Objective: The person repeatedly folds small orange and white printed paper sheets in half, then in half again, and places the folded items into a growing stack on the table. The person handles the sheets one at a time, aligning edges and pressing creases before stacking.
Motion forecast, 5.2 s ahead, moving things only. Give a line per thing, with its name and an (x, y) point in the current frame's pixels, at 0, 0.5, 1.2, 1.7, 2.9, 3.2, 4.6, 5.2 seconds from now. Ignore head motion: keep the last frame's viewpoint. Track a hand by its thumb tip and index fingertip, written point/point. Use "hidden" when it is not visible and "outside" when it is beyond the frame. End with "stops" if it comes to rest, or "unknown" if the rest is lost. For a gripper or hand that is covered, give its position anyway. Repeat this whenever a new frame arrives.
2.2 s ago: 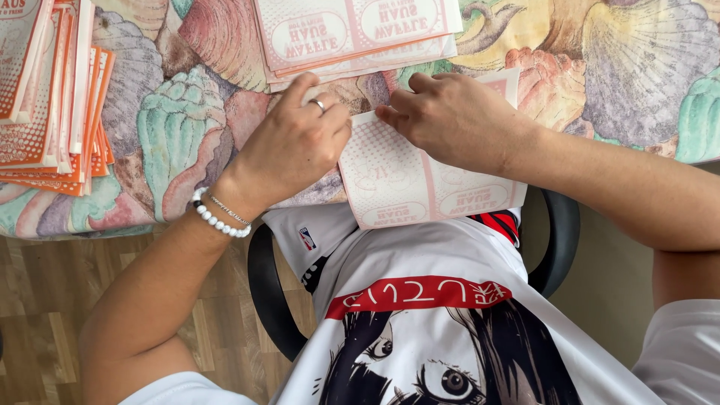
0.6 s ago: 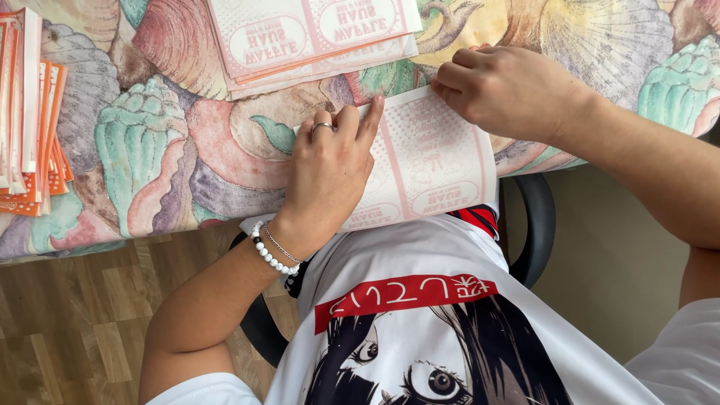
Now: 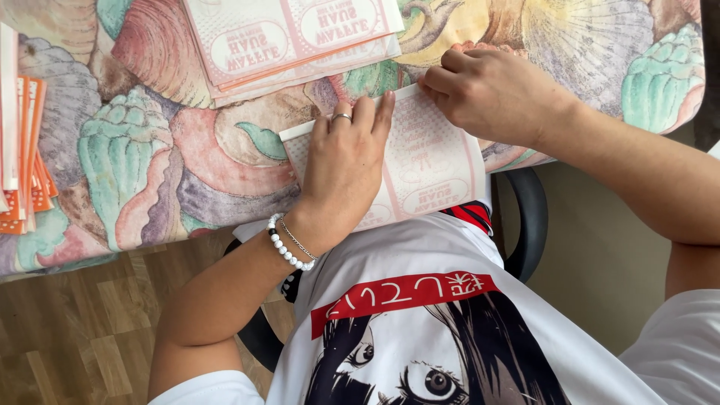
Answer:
orange and white Waffle Haus paper sheet: (388, 158) (387, 157) (389, 157) (386, 157) (367, 71) (374, 86) (378, 170) (376, 174)
left hand: (370, 135)/(392, 94) (369, 140)/(389, 92) (385, 90)/(396, 88) (374, 93)/(386, 88) (256, 129)/(276, 129) (269, 145)/(298, 141) (303, 157)/(286, 131) (307, 157)/(284, 128)
right hand: (446, 78)/(445, 87) (473, 69)/(441, 81) (469, 65)/(453, 73) (534, 73)/(518, 49) (413, 79)/(449, 21) (425, 92)/outside (288, 107)/(288, 109) (291, 124)/(293, 120)

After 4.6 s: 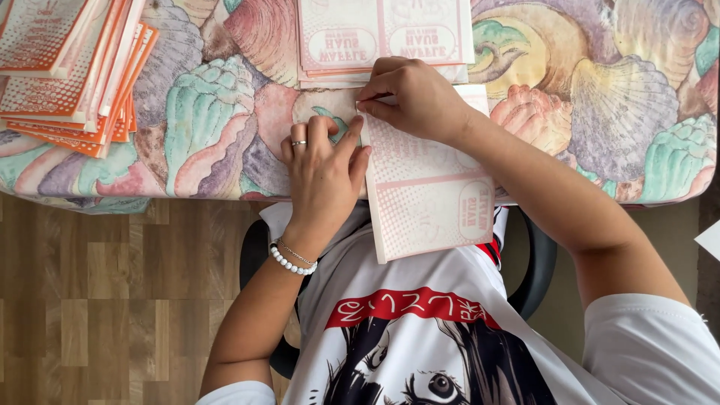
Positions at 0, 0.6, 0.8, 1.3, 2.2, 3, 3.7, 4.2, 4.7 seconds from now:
left hand: (366, 148)/(359, 122) (368, 150)/(357, 119) (367, 149)/(364, 110) (365, 148)/(357, 115) (365, 150)/(359, 109) (386, 140)/(394, 123) (419, 145)/(439, 94) (423, 144)/(433, 97) (422, 145)/(432, 97)
right hand: (361, 103)/(360, 106) (365, 116)/(366, 115) (375, 118)/(377, 120) (380, 114)/(399, 118) (417, 101)/(432, 109) (439, 100)/(451, 106) (472, 94)/(490, 108) (490, 97)/(491, 118) (475, 105)/(443, 98)

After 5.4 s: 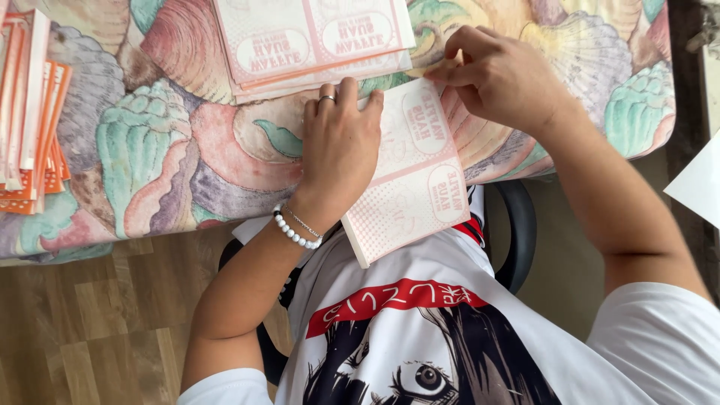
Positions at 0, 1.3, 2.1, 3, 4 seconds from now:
orange and white Waffle Haus paper sheet: (390, 172) (413, 88) (405, 143) (369, 102) (385, 120)
left hand: (363, 113)/(375, 98) (319, 122)/(316, 100) (319, 113)/(314, 108) (309, 154)/(266, 32) (340, 102)/(342, 44)
right hand: (463, 74)/(432, 79) (440, 86)/(470, 72) (469, 88)/(469, 90) (389, 120)/(411, 47) (389, 145)/(383, 111)

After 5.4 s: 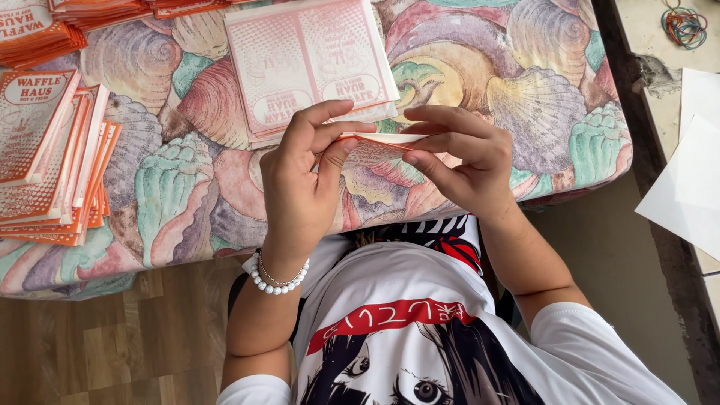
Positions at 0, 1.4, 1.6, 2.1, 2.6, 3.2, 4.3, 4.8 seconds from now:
orange and white Waffle Haus paper sheet: (380, 149) (372, 203) (374, 204) (384, 203) (390, 211) (372, 153) (386, 161) (386, 161)
left hand: (349, 134)/(346, 108) (330, 178)/(319, 149) (335, 180)/(316, 144) (337, 181)/(341, 173) (331, 178)/(338, 185) (314, 149)/(312, 141) (347, 192)/(354, 164) (347, 195)/(352, 166)
right hand: (407, 155)/(410, 149) (413, 179)/(433, 150) (418, 178)/(439, 147) (429, 173)/(445, 121) (422, 165)/(430, 161) (364, 150)/(383, 124) (369, 201)/(373, 201) (376, 198)/(376, 200)

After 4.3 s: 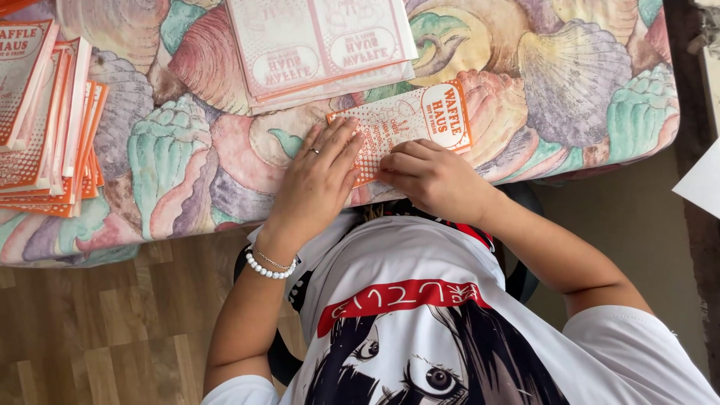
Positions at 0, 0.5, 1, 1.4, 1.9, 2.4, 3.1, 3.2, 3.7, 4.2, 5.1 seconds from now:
left hand: (355, 166)/(364, 135) (355, 170)/(361, 137) (354, 173)/(361, 138) (355, 183)/(355, 138) stops
right hand: (380, 178)/(384, 177) (387, 174)/(387, 175) (387, 174)/(390, 178) (369, 156)/(362, 143) (359, 125)/(357, 106) (441, 104)/(441, 81) (408, 179)/(400, 177) (409, 180)/(401, 173) (412, 177)/(407, 171) (366, 135)/(359, 101) (442, 165)/(424, 163)

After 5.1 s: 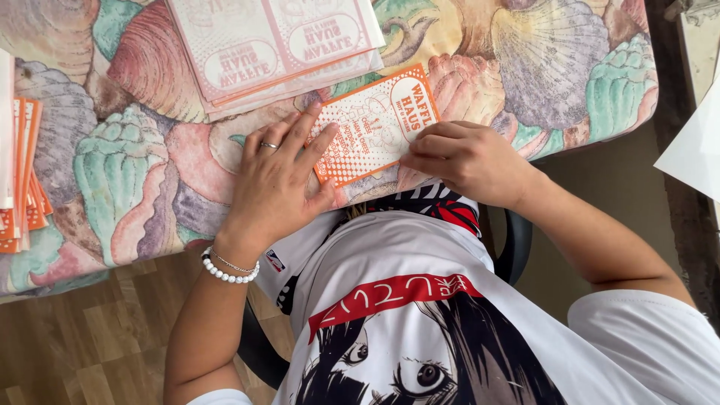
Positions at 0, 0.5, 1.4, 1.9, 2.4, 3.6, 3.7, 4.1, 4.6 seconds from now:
orange and white Waffle Haus paper sheet: (371, 126) (372, 131) outside outside outside (84, 138) (83, 136) (78, 126) (85, 125)
stack of folded orange Waffle Haus wrappers: (18, 160) (18, 160) (18, 160) (18, 160) (18, 160) outside outside outside outside
left hand: (330, 182)/(336, 124) (330, 184)/(331, 134) outside outside outside (74, 167)/outside (76, 170)/outside (80, 173)/outside (98, 167)/(3, 142)
right hand: (421, 160)/(403, 159) (367, 118)/(363, 85) (352, 62)/(340, 23) (303, 96)/(291, 64) (303, 97)/(283, 85) (110, 140)/(38, 78) (116, 129)/(33, 69) (134, 119)/(23, 54) (120, 113)/(2, 66)

